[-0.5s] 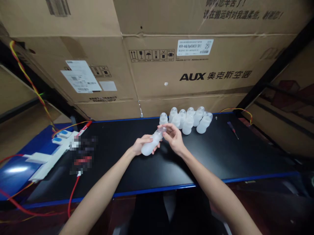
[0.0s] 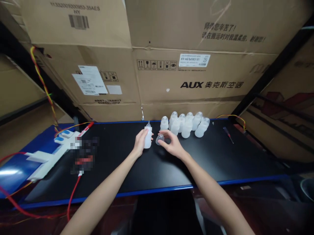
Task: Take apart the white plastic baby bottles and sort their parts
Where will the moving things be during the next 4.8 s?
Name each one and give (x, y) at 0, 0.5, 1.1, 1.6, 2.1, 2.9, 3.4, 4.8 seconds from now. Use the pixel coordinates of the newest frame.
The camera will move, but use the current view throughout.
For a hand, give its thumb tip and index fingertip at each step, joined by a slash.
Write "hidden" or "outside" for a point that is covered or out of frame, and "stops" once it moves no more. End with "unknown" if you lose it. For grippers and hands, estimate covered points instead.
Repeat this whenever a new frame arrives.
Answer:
white baby bottle body: (148, 138) (144, 133) (145, 131) (150, 139) (148, 140) (148, 138) (132, 128) (124, 124)
clear dome cap: (160, 139) (155, 141) hidden hidden hidden hidden (133, 126) (133, 126)
white screw ring: (148, 129) (149, 130) (149, 130) (158, 142) (156, 141) (155, 138) (157, 139) (154, 141)
clear silicone nipple: (149, 123) (150, 125) (151, 126) (161, 141) (160, 140) (160, 139) (160, 138) hidden
left hand: (147, 128)/(149, 130) (150, 134)/(148, 130) (150, 134)/(148, 126) (156, 144)/(155, 137) (154, 144)/(153, 137) (152, 141)/(150, 135) (135, 125)/(131, 123) (156, 145)/(156, 135)
right hand: (157, 140)/(158, 132) (155, 146)/(153, 136) (151, 145)/(148, 141) (154, 143)/(154, 137) (155, 143)/(155, 137) (157, 140)/(154, 138) (161, 138)/(158, 138) (157, 140)/(157, 141)

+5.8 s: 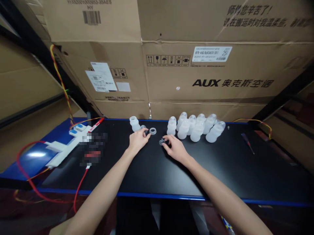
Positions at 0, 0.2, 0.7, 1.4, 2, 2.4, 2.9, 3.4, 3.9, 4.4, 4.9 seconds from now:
white screw ring: (153, 131) (153, 131) (149, 130) (146, 126) stops
clear silicone nipple: (161, 142) (161, 142) (160, 139) (152, 127) stops
white baby bottle body: (171, 128) (171, 128) (171, 128) (171, 128) (156, 139) (150, 152) (141, 133) (154, 141) (153, 146) (146, 153) (147, 151)
clear dome cap: (173, 119) (173, 119) (173, 119) (173, 119) (159, 133) (179, 120) (155, 141) (153, 139) (151, 137) stops
white screw ring: hidden hidden hidden hidden hidden (159, 142) (140, 123) (160, 139) (161, 142) (157, 147) (157, 144)
clear silicone nipple: hidden hidden hidden hidden hidden (163, 137) (140, 117) hidden hidden hidden hidden
left hand: (149, 134)/(148, 131) (148, 132)/(147, 129) (152, 135)/(152, 131) (148, 134)/(147, 124) (163, 144)/(161, 131) (156, 153)/(163, 151) (140, 127)/(143, 122) (159, 144)/(160, 135) (161, 148)/(161, 145) (154, 144)/(158, 157) (153, 140)/(161, 148)
right hand: (163, 144)/(162, 139) (163, 144)/(163, 142) (162, 141)/(161, 139) (154, 130)/(154, 123) (157, 139)/(160, 128) (176, 124)/(177, 115) (156, 145)/(156, 137) (159, 136)/(160, 138) (160, 136)/(163, 142) (160, 144)/(150, 138) (165, 139)/(155, 133)

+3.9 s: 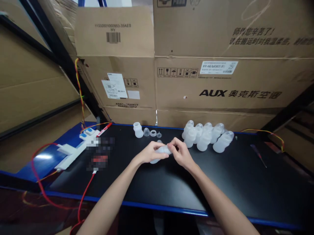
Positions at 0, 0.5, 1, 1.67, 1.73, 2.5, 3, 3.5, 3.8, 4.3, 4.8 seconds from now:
white baby bottle body: (160, 153) (153, 160) (154, 159) (162, 149) (162, 149) (148, 151) (134, 138) (138, 135) (133, 133) stops
clear dome cap: (159, 142) (159, 142) (159, 142) (159, 142) (159, 142) (159, 142) (159, 142) (159, 142) (158, 143) (145, 139) hidden
white screw ring: (168, 149) (165, 155) (165, 151) (168, 148) (167, 148) (176, 138) (168, 143) (168, 147) (168, 146) (163, 145) (150, 141)
clear silicone nipple: hidden hidden hidden hidden hidden (180, 141) (172, 146) (173, 150) (173, 148) (170, 151) (171, 145)
left hand: (168, 156)/(168, 153) (162, 151)/(165, 165) (160, 147)/(168, 156) (169, 156)/(166, 148) (168, 156)/(165, 148) (157, 148)/(157, 147) (140, 138)/(132, 133) (143, 132)/(136, 124) (158, 143)/(156, 140) (150, 140)/(151, 133) (154, 143)/(150, 142)
right hand: (168, 144)/(171, 150) (168, 152)/(159, 145) (172, 146)/(163, 140) (167, 145)/(173, 152) (165, 147)/(172, 152) (173, 143)/(172, 135) (166, 147)/(168, 142) (167, 150)/(169, 146) (167, 149)/(171, 142) (165, 151)/(164, 146) (169, 146)/(170, 143)

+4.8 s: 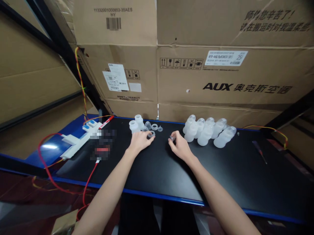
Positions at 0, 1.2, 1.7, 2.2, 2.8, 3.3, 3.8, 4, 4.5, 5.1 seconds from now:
clear silicone nipple: (172, 138) (160, 130) stops
white baby bottle body: (190, 134) (190, 134) (190, 134) (190, 134) (190, 134) (164, 143) (157, 155) stops
clear dome cap: (194, 125) (194, 125) (194, 125) (194, 125) (180, 133) (168, 139) (171, 139) (171, 139) (170, 136) (173, 137)
left hand: (154, 136)/(151, 135) (151, 132)/(149, 136) (140, 131)/(132, 137) (132, 128)/(128, 135) (142, 129)/(137, 136) (169, 146)/(167, 136) (164, 150)/(169, 154) (163, 144)/(168, 156) (165, 141)/(170, 149) (166, 144)/(173, 153)
right hand: (169, 140)/(171, 137) (160, 135)/(161, 127) (160, 134)/(161, 133) (161, 131)/(162, 131) (189, 127)/(198, 117) (165, 144)/(167, 134) (170, 145)/(168, 134) (172, 145)/(168, 135) (170, 141)/(170, 129) (175, 137)/(175, 124)

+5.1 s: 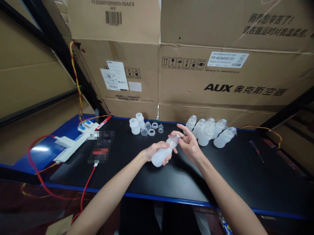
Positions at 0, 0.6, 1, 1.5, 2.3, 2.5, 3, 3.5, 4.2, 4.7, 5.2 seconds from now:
white baby bottle body: (161, 156) (157, 136) (130, 129) (128, 130) stops
clear dome cap: (176, 138) (181, 133) (175, 137) (173, 138) (171, 140) (173, 140) (171, 141) (170, 140) (173, 141) (168, 137) (167, 143)
white screw ring: (172, 142) (177, 135) (173, 140) (170, 141) (167, 140) (167, 141) (166, 141) (164, 140) (168, 140) (162, 136) (152, 130)
clear silicone nipple: hidden hidden hidden hidden hidden hidden hidden hidden hidden (162, 137) (151, 128)
left hand: (169, 145)/(175, 153) (164, 137)/(162, 134) (136, 125)/(129, 123) (137, 126)/(132, 123) (171, 145)/(166, 148) (172, 147)/(167, 149) (170, 149)/(157, 150) (165, 140)/(165, 145) (168, 139)/(166, 144) (161, 130)/(158, 136) (151, 126)/(149, 128)
right hand: (179, 138)/(178, 124) (181, 131)/(181, 127) (174, 135)/(175, 132) (172, 137)/(172, 133) (168, 143)/(168, 136) (169, 144)/(168, 137) (168, 145)/(166, 138) (169, 143)/(166, 138) (167, 143)/(170, 139) (174, 141)/(166, 139) (167, 147)/(167, 141)

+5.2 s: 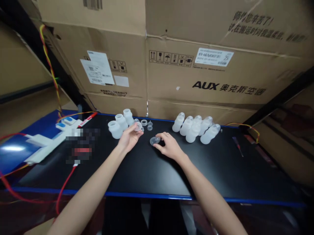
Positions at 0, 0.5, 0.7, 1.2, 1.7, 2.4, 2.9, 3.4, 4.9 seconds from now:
clear dome cap: (154, 141) (146, 142) (136, 138) stops
white screw ring: (139, 127) (131, 124) (137, 127) (150, 136) (148, 134) (148, 143) (149, 144) (139, 137) (138, 133)
clear silicone nipple: (137, 125) (131, 122) (136, 126) (151, 137) (150, 135) (159, 134) (161, 137) (152, 135) (149, 131)
capped white baby bottle: (179, 122) (179, 122) (179, 122) (179, 122) (179, 122) (179, 122) (179, 122) (179, 122) (148, 147)
left hand: (137, 123)/(135, 126) (130, 119)/(133, 124) (141, 126)/(141, 130) (153, 140)/(153, 142) (149, 132)/(150, 138) (155, 144)/(152, 145) (151, 141)/(151, 142) (141, 134)/(139, 131) (155, 153)/(154, 152)
right hand: (154, 145)/(155, 138) (149, 149)/(149, 143) (148, 148)/(146, 141) (153, 140)/(153, 146) (152, 138)/(150, 143) (161, 137)/(160, 138) (163, 136)/(162, 138) (154, 135)/(153, 134) (159, 138)/(159, 129)

